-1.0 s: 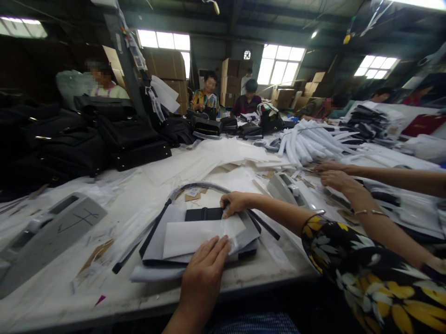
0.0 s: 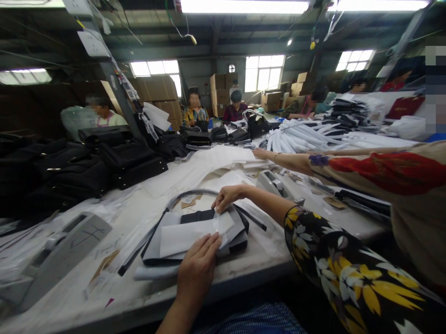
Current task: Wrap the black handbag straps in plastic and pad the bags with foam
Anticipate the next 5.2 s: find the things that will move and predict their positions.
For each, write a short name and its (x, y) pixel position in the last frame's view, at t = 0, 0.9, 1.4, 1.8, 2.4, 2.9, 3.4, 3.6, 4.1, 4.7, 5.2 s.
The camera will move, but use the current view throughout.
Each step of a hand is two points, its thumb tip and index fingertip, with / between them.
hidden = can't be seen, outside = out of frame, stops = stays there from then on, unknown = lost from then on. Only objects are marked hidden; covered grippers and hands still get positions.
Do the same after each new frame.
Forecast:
strip of clear tape: hidden hidden hidden (286, 192) (296, 191) (310, 219) (303, 220) (257, 224) (222, 229) (221, 230) (221, 226)
right hand: (219, 214)/(218, 212) (212, 197)/(214, 199) (276, 182)/(278, 183) (283, 187)/(282, 194) (314, 195)/(310, 199) (309, 214)/(311, 221) (309, 221)/(300, 220) (257, 227)/(257, 226) (217, 227)/(222, 221) (214, 228)/(219, 216) (217, 219)/(216, 211)

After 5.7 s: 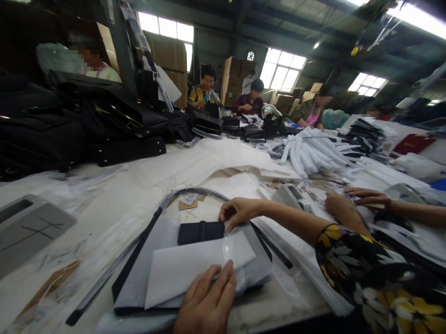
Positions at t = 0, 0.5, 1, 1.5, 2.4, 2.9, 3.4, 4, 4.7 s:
black handbag with foam padding: (195, 261) (195, 261) (195, 261) (195, 261) (195, 261) (195, 261) (195, 261) (204, 247) (189, 233)
strip of clear tape: (228, 244) (227, 242) (227, 239) (228, 243) (232, 251) (230, 243) (233, 245) (237, 249) hidden
left hand: (225, 296)/(235, 278) (220, 296)/(235, 277) (218, 297)/(236, 277) (219, 297)/(237, 277) (221, 295)/(237, 278) (220, 296)/(237, 276) (212, 308)/(231, 279) (173, 294)/(191, 268) (171, 282)/(178, 264)
right hand: (228, 233)/(224, 223) (229, 221)/(229, 220) (224, 225)/(226, 226) (225, 224)/(222, 228) (226, 246)/(224, 228) (224, 228)/(227, 229) (242, 289)/(225, 268) (235, 316)/(228, 312) (217, 307)/(211, 275)

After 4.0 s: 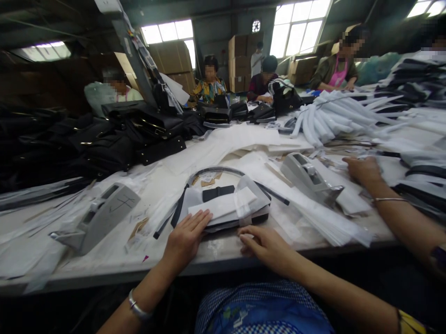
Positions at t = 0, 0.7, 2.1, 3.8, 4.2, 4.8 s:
black handbag with foam padding: (220, 204) (208, 195) (212, 170) (247, 206) (248, 213) (250, 207)
left hand: (203, 230)/(212, 215) (201, 225)/(201, 209) (196, 200)/(192, 181) unknown
right hand: (242, 237)/(239, 238) (227, 228)/(223, 215) (223, 221)/(220, 203) (223, 182)/(231, 186) (219, 174)/(224, 178) (220, 173)/(219, 173)

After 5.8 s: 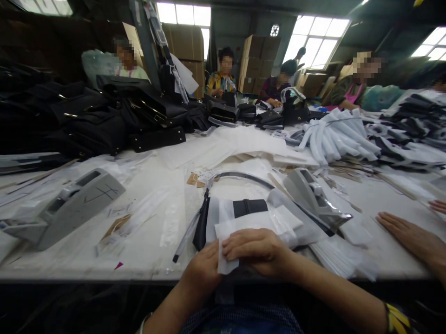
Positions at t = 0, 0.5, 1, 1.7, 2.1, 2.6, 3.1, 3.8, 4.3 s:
left hand: (233, 263)/(236, 252) (222, 259)/(228, 250) (225, 261)/(232, 245) (220, 261)/(232, 250) (223, 260)/(231, 250) (218, 261)/(234, 247) (221, 263)/(233, 248) (219, 260)/(235, 247) (218, 257)/(229, 244)
right hand: (239, 262)/(227, 262) (243, 269)/(231, 275) (235, 263)/(233, 240) (239, 283)/(228, 279) (235, 268)/(224, 256) (218, 212)/(220, 213) (239, 302)/(224, 294) outside/(222, 333) (235, 248)/(225, 248)

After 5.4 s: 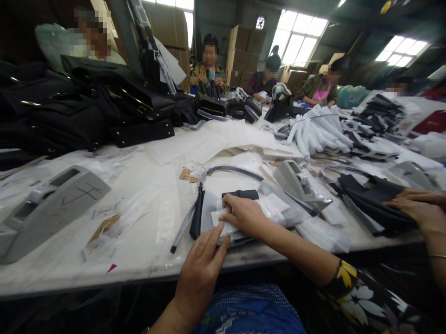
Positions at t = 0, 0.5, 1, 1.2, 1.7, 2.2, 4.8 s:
strip of clear tape: hidden hidden hidden (328, 182) (332, 216) (337, 223) hidden
right hand: (222, 218)/(225, 208) (302, 178)/(301, 179) unknown

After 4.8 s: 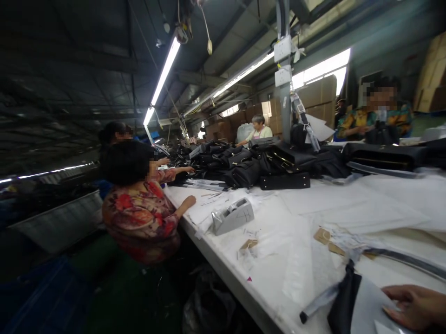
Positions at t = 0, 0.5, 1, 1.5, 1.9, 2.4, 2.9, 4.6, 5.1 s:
black handbag with foam padding: (373, 311) (373, 311) (373, 311) outside outside (352, 274) (358, 275) hidden (382, 263)

